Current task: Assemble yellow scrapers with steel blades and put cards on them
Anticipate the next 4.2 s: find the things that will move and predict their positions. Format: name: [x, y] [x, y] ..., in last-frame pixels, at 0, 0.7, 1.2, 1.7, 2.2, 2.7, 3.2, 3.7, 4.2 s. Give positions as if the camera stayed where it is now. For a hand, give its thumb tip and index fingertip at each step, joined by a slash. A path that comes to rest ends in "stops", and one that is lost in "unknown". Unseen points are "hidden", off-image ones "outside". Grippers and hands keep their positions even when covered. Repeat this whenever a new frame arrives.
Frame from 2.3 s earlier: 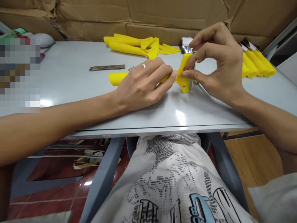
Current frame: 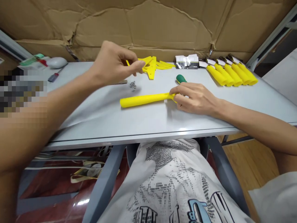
yellow scraper with steel blade: [153, 98] [154, 99] [158, 91] [151, 92] [159, 93] [157, 94] [157, 93] [156, 94] [152, 96]
small steel screw: hidden hidden hidden [158, 84] [172, 96] [172, 96] [172, 95] [172, 97] [171, 91]
left hand: [144, 64]/[138, 73] [134, 90]/[133, 83] [143, 88]/[141, 86] [159, 81]/[158, 83] [172, 95]/[172, 99] [170, 97]/[174, 100] [171, 97]/[174, 98] [171, 97]/[173, 99] [170, 95]/[171, 90]
right hand: [176, 98]/[173, 102] [176, 97]/[174, 97] [173, 99]/[175, 103] [173, 99]/[172, 101] [173, 103]/[170, 104] [174, 101]/[172, 103] [172, 103]/[171, 107] [173, 104]/[172, 109] [174, 94]/[172, 94]

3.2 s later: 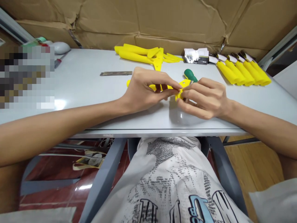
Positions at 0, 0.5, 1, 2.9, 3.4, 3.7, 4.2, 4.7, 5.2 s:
yellow scraper with steel blade: [164, 87] [163, 88] [159, 89] [169, 94] [169, 94] [169, 94] [168, 95] [169, 95] [170, 94]
green and yellow screwdriver: [192, 77] [192, 77] [192, 77] [220, 42] [214, 48] [210, 49] [205, 52] [210, 48] [216, 47]
left hand: [180, 91]/[183, 94] [179, 92]/[181, 95] [178, 89]/[180, 85] [182, 84]/[179, 76] [182, 84]/[181, 77] [182, 83]/[181, 77] [181, 85]/[181, 80] [181, 85]/[181, 81] [181, 82]/[183, 80]
right hand: [180, 98]/[178, 103] [180, 100]/[179, 105] [183, 89]/[180, 89] [211, 49]/outside [207, 50]/outside unknown

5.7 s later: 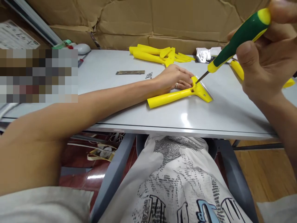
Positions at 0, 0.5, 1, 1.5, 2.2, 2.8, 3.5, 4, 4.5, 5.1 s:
yellow scraper with steel blade: [182, 94] [187, 97] [188, 93] [188, 91] [185, 90] [179, 84] [181, 87] stops
green and yellow screwdriver: [235, 45] [234, 44] [237, 42] [238, 48] [232, 52] [230, 50] [229, 48] [228, 47] [226, 48] [225, 49]
left hand: [192, 82]/[194, 78] [191, 82]/[195, 75] [190, 77]/[195, 71] [198, 75]/[196, 68] [194, 90]/[199, 69] [178, 90]/[183, 82] [183, 91]/[190, 86] stops

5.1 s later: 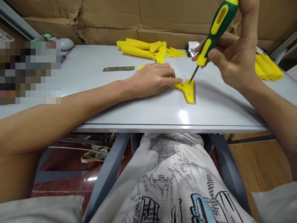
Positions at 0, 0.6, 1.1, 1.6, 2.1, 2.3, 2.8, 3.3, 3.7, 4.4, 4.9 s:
green and yellow screwdriver: [213, 38] [219, 36] [218, 37] [215, 37] [214, 37] [215, 40] [221, 34] [217, 37] [216, 38] stops
right hand: [206, 61]/outside [204, 47]/outside [213, 55]/outside [210, 54]/outside [208, 59]/outside [203, 61]/outside [207, 50]/outside [189, 61]/outside [208, 48]/outside [210, 46]/outside [204, 57]/outside

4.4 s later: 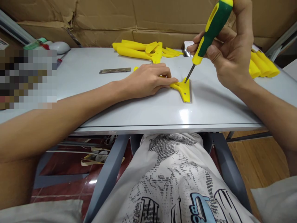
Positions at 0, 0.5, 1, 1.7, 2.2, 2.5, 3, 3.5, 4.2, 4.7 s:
green and yellow screwdriver: [209, 37] [208, 37] [208, 37] [210, 39] [213, 32] [210, 35] [210, 36] [207, 37] [208, 38] hidden
right hand: [203, 46]/outside [199, 57]/outside [194, 52]/outside [191, 58]/[224, 3] [208, 36]/outside [215, 60]/outside [210, 57]/outside [200, 53]/outside [202, 54]/[218, 1] unknown

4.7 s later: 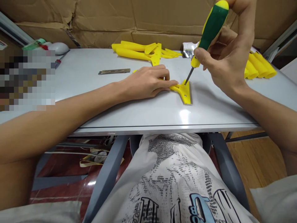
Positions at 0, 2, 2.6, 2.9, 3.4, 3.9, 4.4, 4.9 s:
green and yellow screwdriver: hidden hidden hidden [207, 39] [226, 7] [211, 71] [214, 72] [214, 72]
left hand: [169, 87]/[178, 85] [170, 85]/[178, 85] [170, 86]/[179, 85] [170, 87]/[179, 86] [169, 87]/[179, 87] [123, 70]/[121, 61] [129, 71]/[125, 70] [166, 83]/[170, 75]

